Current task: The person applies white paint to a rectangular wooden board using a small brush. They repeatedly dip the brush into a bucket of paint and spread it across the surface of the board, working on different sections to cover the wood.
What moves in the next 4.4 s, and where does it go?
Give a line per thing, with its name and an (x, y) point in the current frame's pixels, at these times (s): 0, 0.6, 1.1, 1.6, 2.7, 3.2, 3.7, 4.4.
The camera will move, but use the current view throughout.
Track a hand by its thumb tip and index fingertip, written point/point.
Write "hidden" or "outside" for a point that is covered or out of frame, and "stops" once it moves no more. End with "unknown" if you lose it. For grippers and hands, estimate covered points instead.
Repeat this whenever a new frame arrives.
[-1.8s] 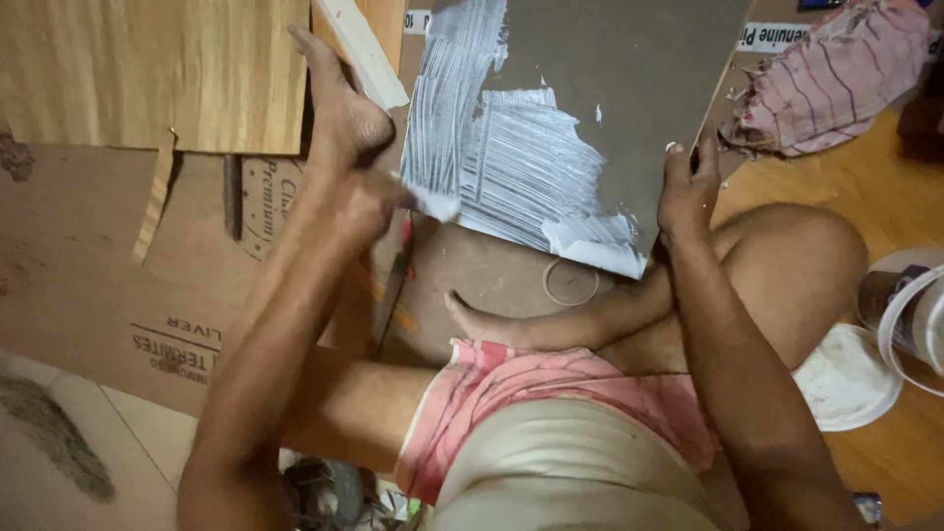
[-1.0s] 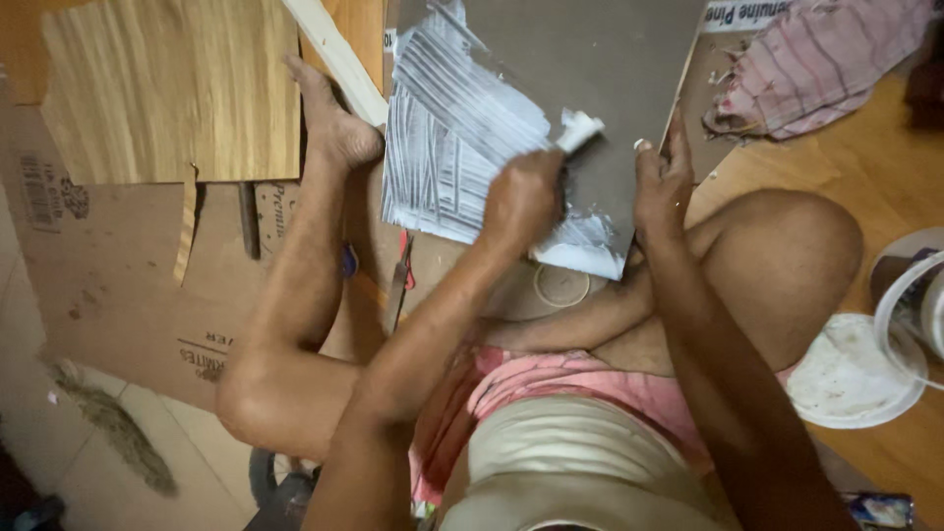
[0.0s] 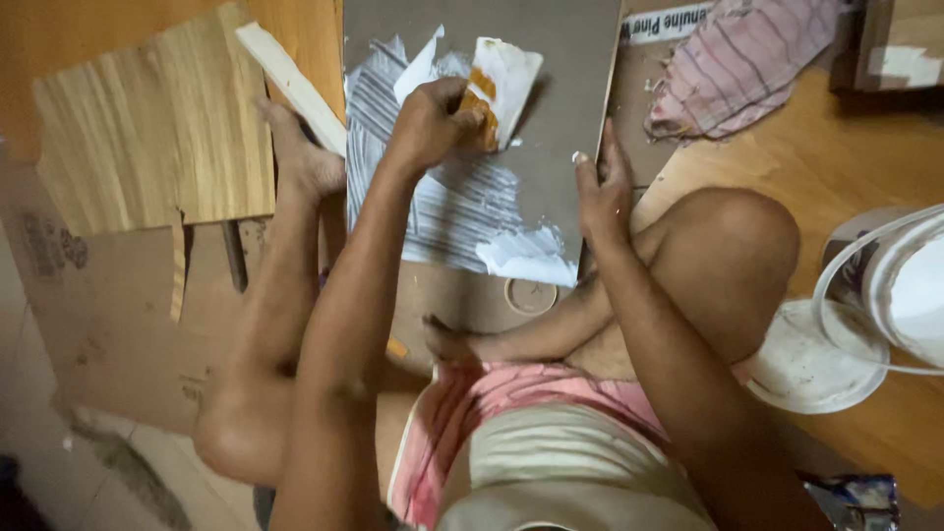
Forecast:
grey rectangular board coated in white: (478, 100) (472, 106) (475, 103) (456, 105) (457, 113) (462, 139) (449, 143) (454, 146)
flat orange and white spreader: (499, 94) (494, 55) (357, 31) (536, 138) (496, 186) (427, 221) (451, 216) (491, 183)
left hand: (473, 121)/(471, 116) (466, 53)/(457, 47) (345, 40)/(346, 47) (450, 115)/(446, 115) (481, 219)/(484, 213) (430, 248)/(427, 243) (447, 240)/(453, 245) (486, 206)/(484, 199)
right hand: (579, 159)/(605, 122) (579, 155)/(605, 117) (571, 153)/(598, 118) (572, 145)/(584, 114) (579, 145)/(593, 115) (585, 146)/(598, 110) (579, 148)/(581, 121) (562, 118)/(576, 96)

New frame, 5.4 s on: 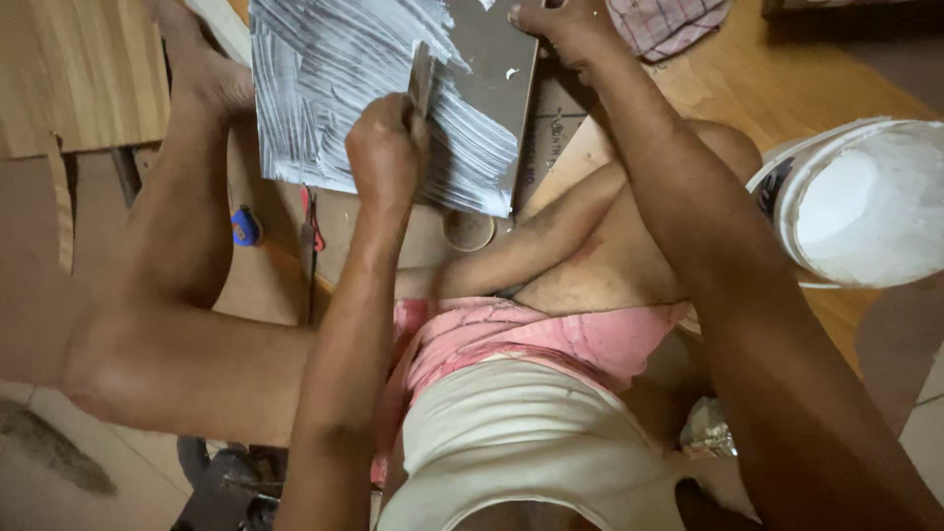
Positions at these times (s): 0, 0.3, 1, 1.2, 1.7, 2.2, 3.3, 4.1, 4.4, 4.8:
flat orange and white spreader: (420, 81) (524, 168) (507, 174) (498, 173) (339, 42) (472, 66) (489, 81) (531, 113) (478, 77) (491, 157)
left hand: (423, 118)/(419, 113) (518, 200)/(514, 194) (487, 210)/(488, 198) (471, 210)/(481, 190) (341, 78)/(338, 72) (468, 104)/(469, 105) (474, 121)/(474, 115) (512, 152)/(510, 151) (474, 128)/(462, 120) (459, 190)/(461, 182)
right hand: (519, 21)/(529, 16) (516, 25)/(525, 18) (517, 20)/(522, 27) (515, 22)/(522, 27) (524, 4)/outside outside outside outside outside outside

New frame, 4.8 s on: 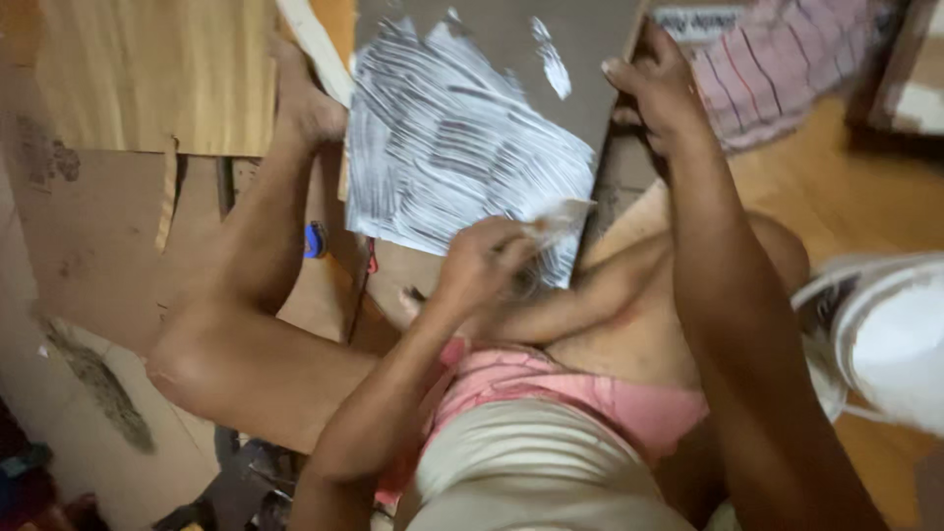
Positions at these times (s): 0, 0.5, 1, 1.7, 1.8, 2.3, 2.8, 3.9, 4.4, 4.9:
grey rectangular board coated in white: (487, 103) (521, 125) (488, 99) (490, 83) stops
flat orange and white spreader: (555, 227) (404, 264) (349, 155) (368, 90) (407, 134) (515, 189) (916, 369) (511, 165) (540, 204) (504, 200)
white paint bucket with handle: (892, 336) (892, 336) (892, 336) (892, 336) (892, 336) outside outside (821, 227) outside (860, 395)
left hand: (518, 251)/(521, 243) (398, 273)/(403, 263) (342, 169)/(345, 149) (365, 114)/(374, 107) (395, 158)/(399, 150) (500, 212)/(503, 202) (825, 368)/(849, 359) (494, 170)/(496, 150) (529, 244)/(534, 244) (479, 207)/(483, 196)
right hand: (606, 67)/(632, 20) outside (709, 83)/(688, 95) (671, 305)/(718, 276) (747, 362)/(800, 351) outside outside outside outside outside

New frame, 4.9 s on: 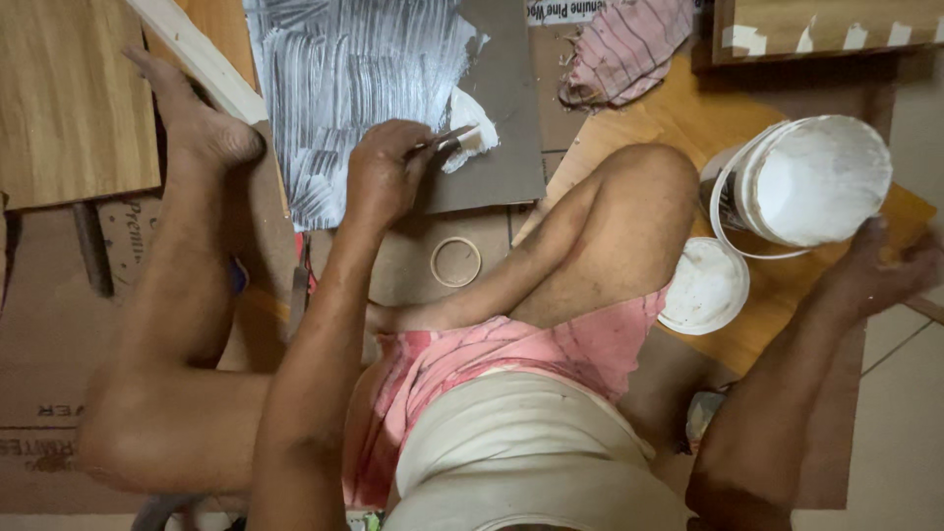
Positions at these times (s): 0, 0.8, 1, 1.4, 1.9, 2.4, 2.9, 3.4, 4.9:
grey rectangular board coated in white: (395, 86) (396, 115) (401, 118) (398, 123) (403, 121) (399, 113) (396, 113) (393, 117) (383, 126)
flat orange and white spreader: (450, 139) (436, 173) (418, 238) (400, 201) (392, 222) (389, 146) (393, 131) (463, 188) (489, 194)
left hand: (428, 151)/(430, 138) (406, 187)/(419, 179) (379, 243)/(397, 232) (372, 210)/(380, 200) (370, 252)/(379, 232) (396, 174)/(396, 166) (392, 158)/(388, 156) (437, 203)/(437, 193) (475, 219)/(486, 207)
right hand: (877, 222)/(908, 219) (509, 86)/(521, 72) (512, 88)/(521, 70) (514, 84)/(524, 88) (513, 86)/(524, 87) (506, 90)/(513, 78) (499, 92)/(506, 74) (494, 94)/(501, 72) (489, 97)/(493, 101)

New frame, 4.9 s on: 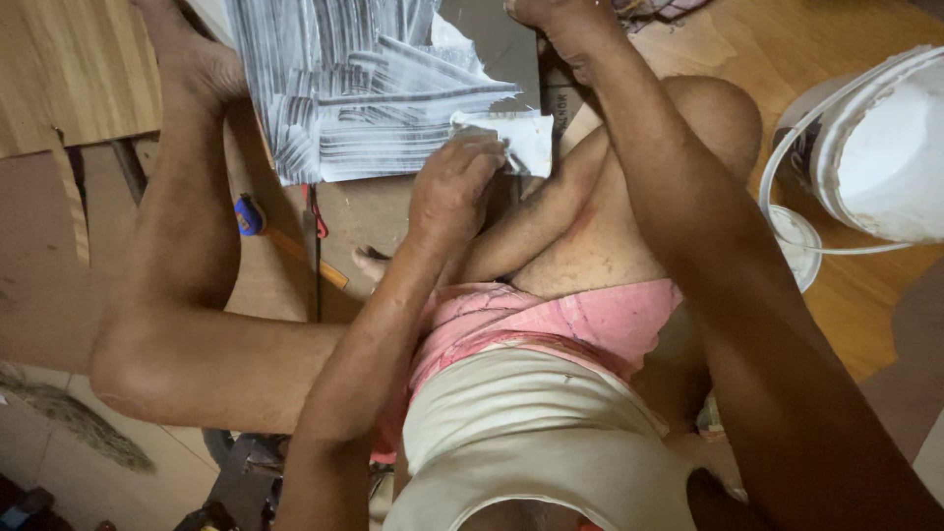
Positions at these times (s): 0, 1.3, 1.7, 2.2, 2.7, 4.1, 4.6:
grey rectangular board coated in white: (383, 47) (373, 34) (363, 23) (387, 21) (386, 12) outside (382, 3)
flat orange and white spreader: (503, 145) (474, 73) (423, 30) outside outside outside outside
left hand: (487, 174)/(499, 162) (454, 115)/(462, 96) (404, 66)/(401, 53) outside outside outside outside
right hand: (509, 4)/(515, 9) outside outside outside outside outside outside

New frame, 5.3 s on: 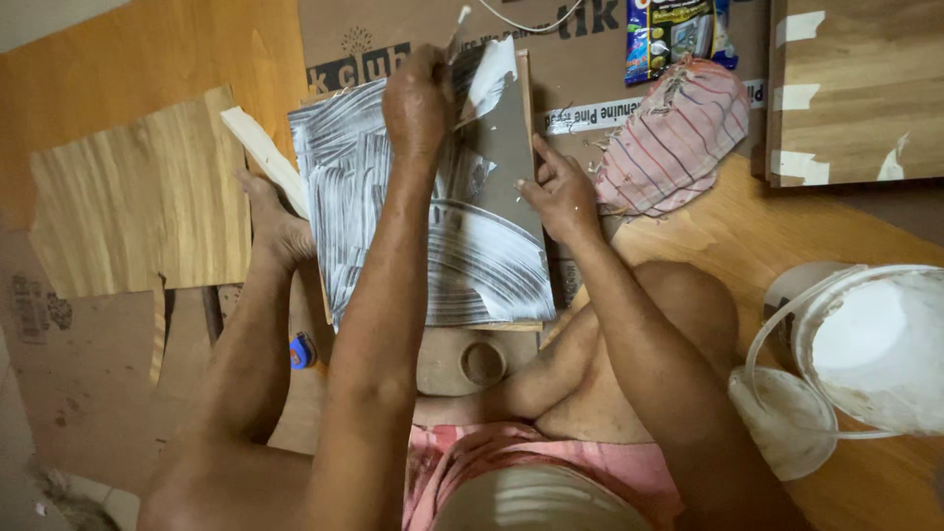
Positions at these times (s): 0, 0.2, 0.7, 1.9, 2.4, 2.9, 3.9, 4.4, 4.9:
flat orange and white spreader: (456, 37) (491, 49) (495, 45) (459, 61) (501, 117) (511, 154) (503, 190) (484, 145) (499, 170)
left hand: (444, 60)/(442, 57) (487, 78)/(482, 69) (492, 68)/(488, 73) (442, 84)/(443, 83) (469, 127)/(472, 127) (483, 164)/(483, 164) (489, 219)/(493, 202) (451, 162)/(455, 155) (471, 174)/(476, 168)
right hand: (519, 186)/(537, 137) (521, 185)/(538, 138) (520, 186)/(537, 139) (524, 183)/(543, 136) (528, 182)/(547, 135) (524, 187)/(547, 138) (541, 204)/(539, 163) (545, 202)/(545, 169) (544, 199)/(549, 174)

